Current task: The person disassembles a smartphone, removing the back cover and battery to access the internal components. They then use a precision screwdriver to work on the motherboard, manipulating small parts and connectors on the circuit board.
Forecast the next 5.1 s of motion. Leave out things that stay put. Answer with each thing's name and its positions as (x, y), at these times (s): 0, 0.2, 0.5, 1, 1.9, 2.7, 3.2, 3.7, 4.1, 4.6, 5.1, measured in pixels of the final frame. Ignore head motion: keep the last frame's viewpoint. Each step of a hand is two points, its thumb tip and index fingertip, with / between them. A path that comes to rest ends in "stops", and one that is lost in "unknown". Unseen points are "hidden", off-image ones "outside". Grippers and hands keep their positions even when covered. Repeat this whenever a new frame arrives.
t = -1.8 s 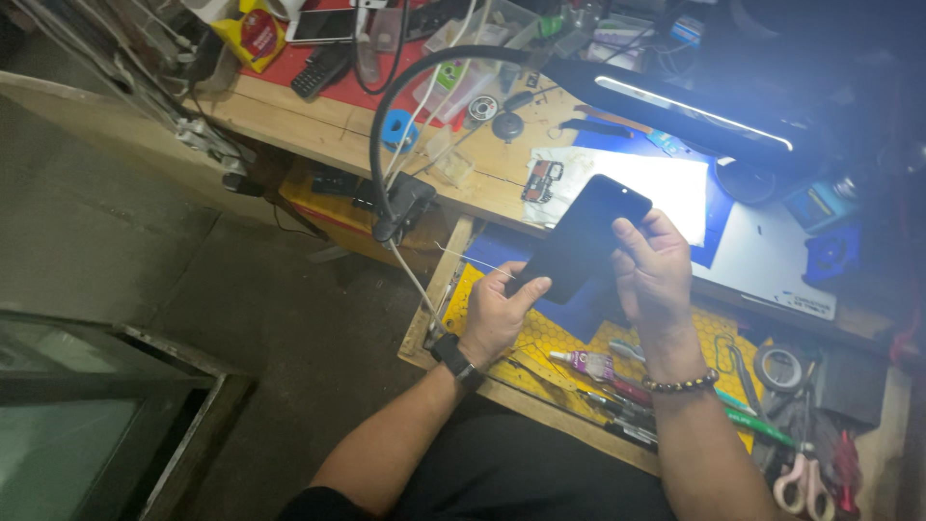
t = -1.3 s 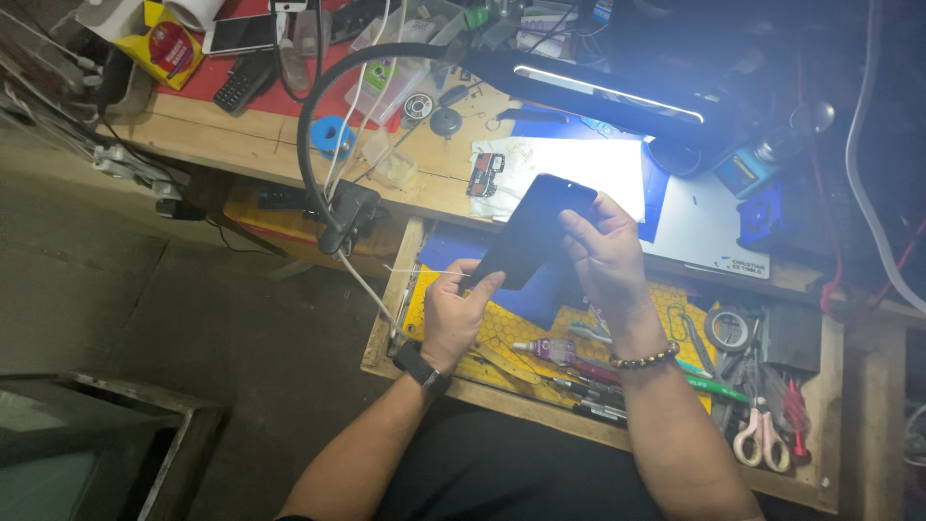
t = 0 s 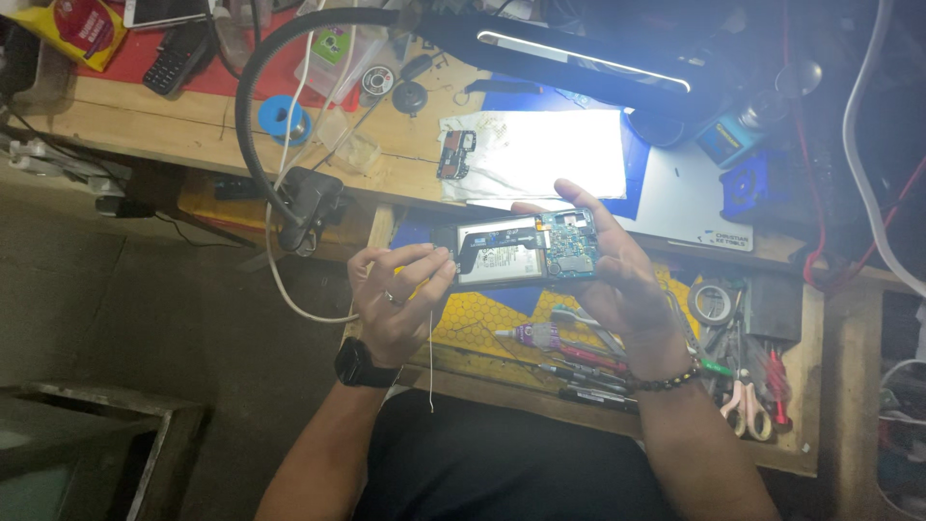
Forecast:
smartphone with back cover removed: (518, 249) (523, 258) (522, 271) (520, 251) (514, 251) (520, 258) (521, 250) (523, 251) (527, 249) (537, 275) (529, 268)
thin white antenna wire: (431, 359) (421, 365) (400, 358) (391, 285) (400, 232) (409, 237) (410, 254) (413, 252) (403, 258) (404, 350) (439, 368)
left hand: (447, 272)/(452, 267) (447, 275)/(455, 271) (454, 281)/(450, 273) (469, 280)/(465, 270) (468, 281)/(470, 270) (469, 290)/(470, 287) (476, 288)/(479, 284) (479, 287)/(482, 284) (475, 288)/(474, 279) (461, 277)/(460, 269) (457, 291)/(466, 286)
right hand: (603, 253)/(556, 183) (593, 303)/(553, 214) (555, 294)/(543, 256) (556, 247)/(548, 232) (550, 243)/(544, 231) (550, 244)/(545, 237) (525, 248)/(533, 226) (540, 231)/(538, 218) (542, 243)/(545, 227) (562, 287)/(552, 260) (605, 259)/(553, 223)

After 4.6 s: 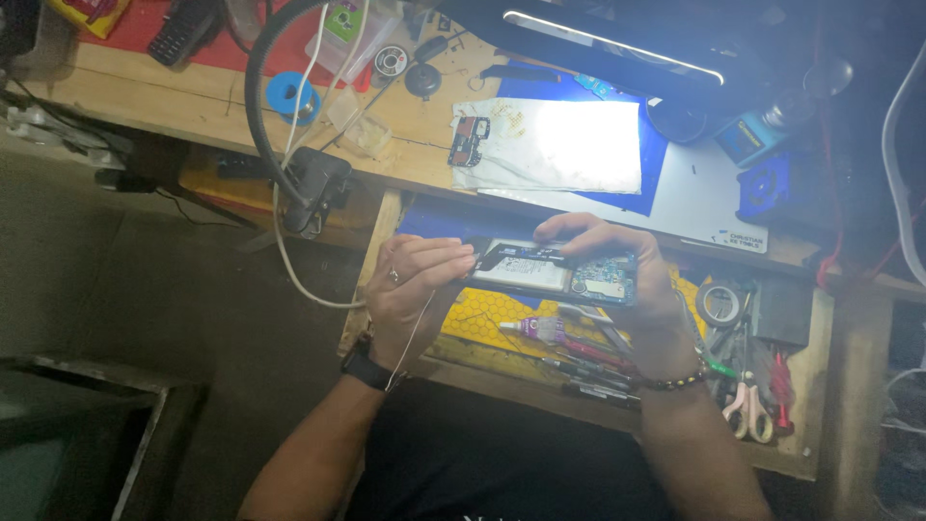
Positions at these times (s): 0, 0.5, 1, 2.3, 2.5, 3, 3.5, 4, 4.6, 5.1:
smartphone with back cover removed: (550, 271) (541, 263) (553, 258) (543, 230) (542, 231) (540, 228) (529, 246) (547, 290) (536, 295) (476, 275)
thin white antenna wire: (409, 342) (444, 361) hidden hidden hidden hidden (507, 362) (464, 424) (444, 429) (394, 417)
left hand: (471, 268)/(470, 260) (465, 283)/(475, 278) (437, 289)/(421, 221) (494, 274)/(488, 258) (499, 274)/(491, 261) (495, 274)/(491, 258) (486, 287)/(483, 271) (470, 318)/(494, 298) (467, 331)/(505, 326) (435, 316)/(452, 314)
right hand: (576, 285)/(567, 255) (622, 258)/(568, 216) (589, 252)/(583, 218) (508, 288)/(506, 271) (511, 282)/(507, 270) (508, 285)/(503, 272) (560, 274)/(548, 207) (607, 300)/(580, 235) (599, 252)/(582, 246) (512, 239)/(503, 224)

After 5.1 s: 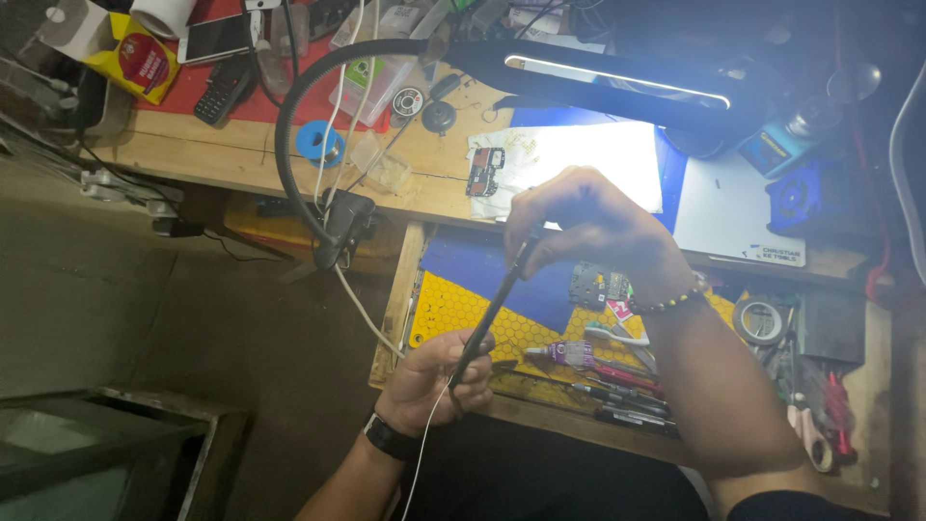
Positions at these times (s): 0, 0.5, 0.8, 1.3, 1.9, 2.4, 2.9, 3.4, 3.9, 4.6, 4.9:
smartphone with back cover removed: (495, 307) (468, 283) (464, 283) (430, 284) (403, 308) (405, 306) (422, 300) (439, 302) (456, 314) (475, 294) (480, 287)
thin white antenna wire: (421, 449) (402, 430) (393, 423) (367, 440) (361, 452) (358, 449) (360, 450) (369, 449) (379, 451) (376, 418) (379, 406)
left hand: (458, 347)/(475, 345) (443, 332)/(466, 334) (435, 330)/(463, 331) (428, 347)/(447, 339) (421, 324)/(445, 359) (419, 327)/(463, 348) (418, 332)/(474, 338) (427, 331)/(473, 338) (443, 340)/(484, 344) (439, 336)/(492, 337) (437, 333)/(494, 332)
right hand: (526, 272)/(516, 259) (493, 254)/(477, 226) (482, 248)/(465, 221) (449, 252)/(431, 214) (398, 292)/(374, 244) (403, 287)/(384, 259) (428, 282)/(409, 242) (468, 284)/(444, 272) (479, 278)/(463, 258) (500, 264)/(485, 238) (501, 256)/(491, 238)

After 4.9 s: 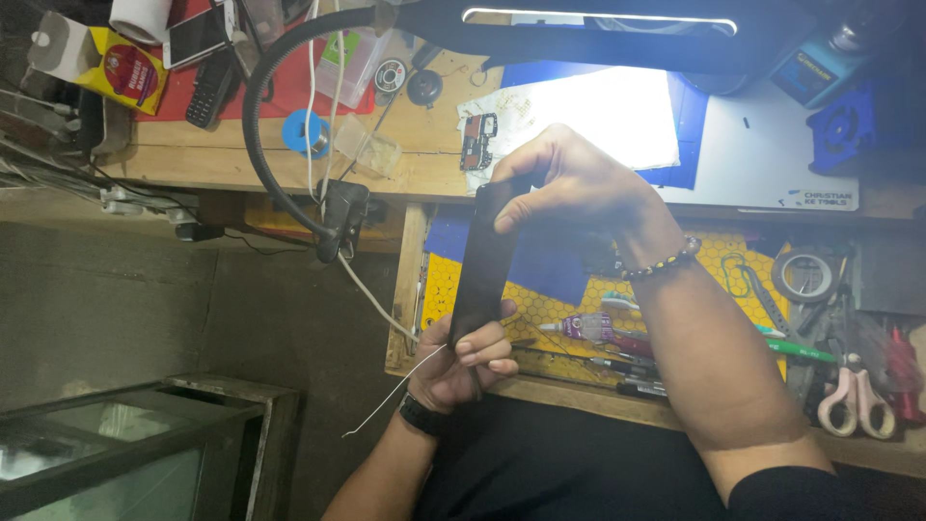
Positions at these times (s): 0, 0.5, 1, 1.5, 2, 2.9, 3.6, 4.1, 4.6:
smartphone with back cover removed: (486, 265) (484, 264) (489, 270) (486, 272) (487, 272) (485, 269) (488, 270) (545, 305) (575, 280)
thin white antenna wire: (392, 392) (394, 391) (408, 401) (410, 401) (409, 400) (401, 402) (406, 403) (465, 431) (539, 414)
left hand: (449, 314)/(508, 310) (451, 311)/(509, 304) (459, 318)/(510, 308) (461, 319)/(509, 311) (460, 319)/(509, 311) (456, 316)/(510, 307) (461, 317)/(511, 306) (494, 335)/(533, 318) (523, 320)/(536, 294)
right hand: (501, 231)/(491, 213) (500, 229)/(488, 209) (507, 233)/(494, 215) (510, 235)/(498, 217) (512, 234)/(502, 219) (507, 230)/(493, 212) (510, 236)/(498, 218) (600, 277)/(582, 266) (640, 247)/(610, 253)

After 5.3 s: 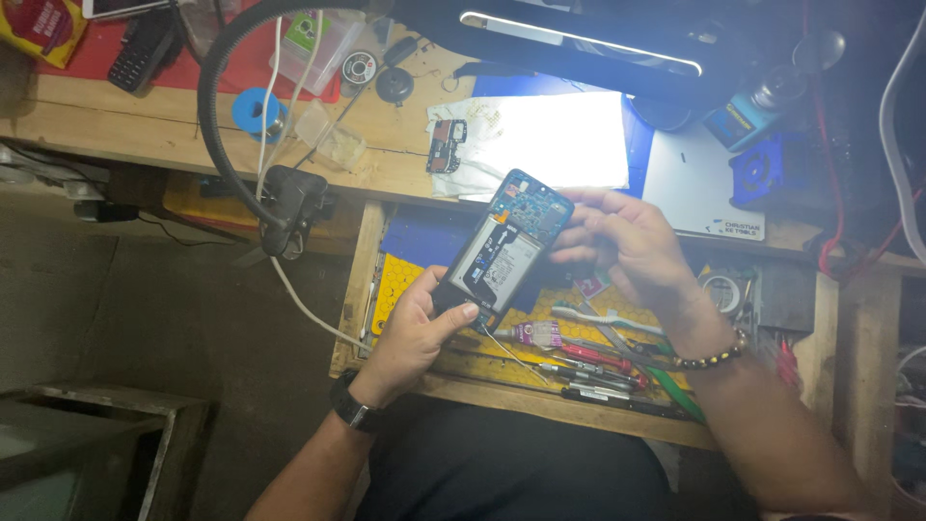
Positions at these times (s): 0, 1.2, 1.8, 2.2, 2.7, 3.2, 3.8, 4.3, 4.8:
smartphone with back cover removed: (505, 249) (495, 147) (494, 149) (508, 149) stops
thin white antenna wire: (517, 359) (506, 237) (516, 231) (522, 225) (542, 210) (552, 215) (559, 213) stops
left hand: (471, 304)/(474, 283) (478, 197)/(444, 151) (479, 229)/(471, 203) (500, 221)/(502, 196) (529, 214)/(526, 191) (529, 200)/(532, 189) (537, 197)/(538, 188) stops
right hand: (586, 217)/(557, 196) (537, 270)/(519, 257) (555, 238)/(543, 226) (537, 233)/(538, 218) (547, 229)/(553, 213) (558, 228)/(564, 209) (566, 226)/(573, 211) stops

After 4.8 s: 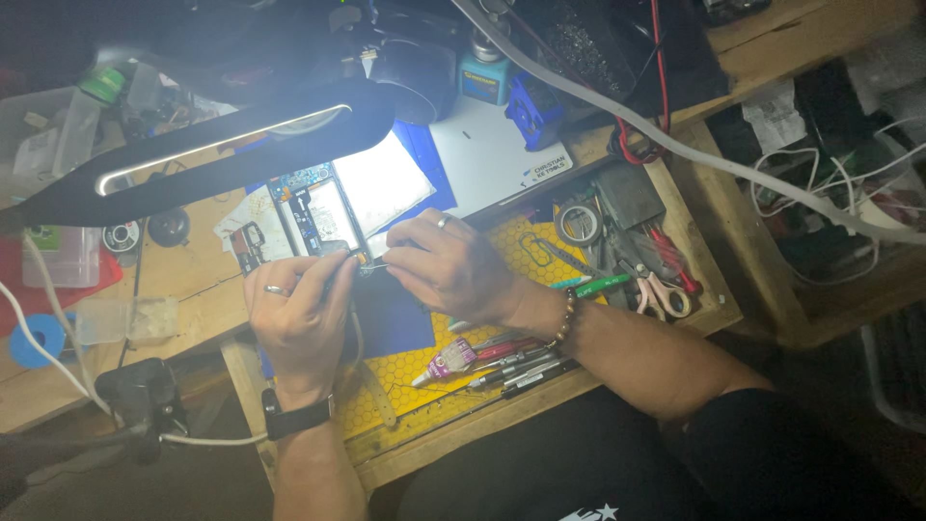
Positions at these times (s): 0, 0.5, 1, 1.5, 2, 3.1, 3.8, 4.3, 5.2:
thin white antenna wire: (376, 266) (376, 267) (379, 266) (374, 277) (364, 281) stops
left hand: (352, 262)/(341, 256) (354, 263)/(344, 257) (353, 260)/(343, 256) (349, 276)/(338, 269) (336, 280)/(324, 277) (321, 283)/(314, 275) (302, 293)/(304, 283) (303, 293)/(306, 288) (305, 290)/(310, 279)
right hand: (392, 273)/(387, 260) (393, 272)/(389, 259) (393, 272)/(389, 259) (391, 281)/(385, 269) (380, 282)/(372, 273) stops

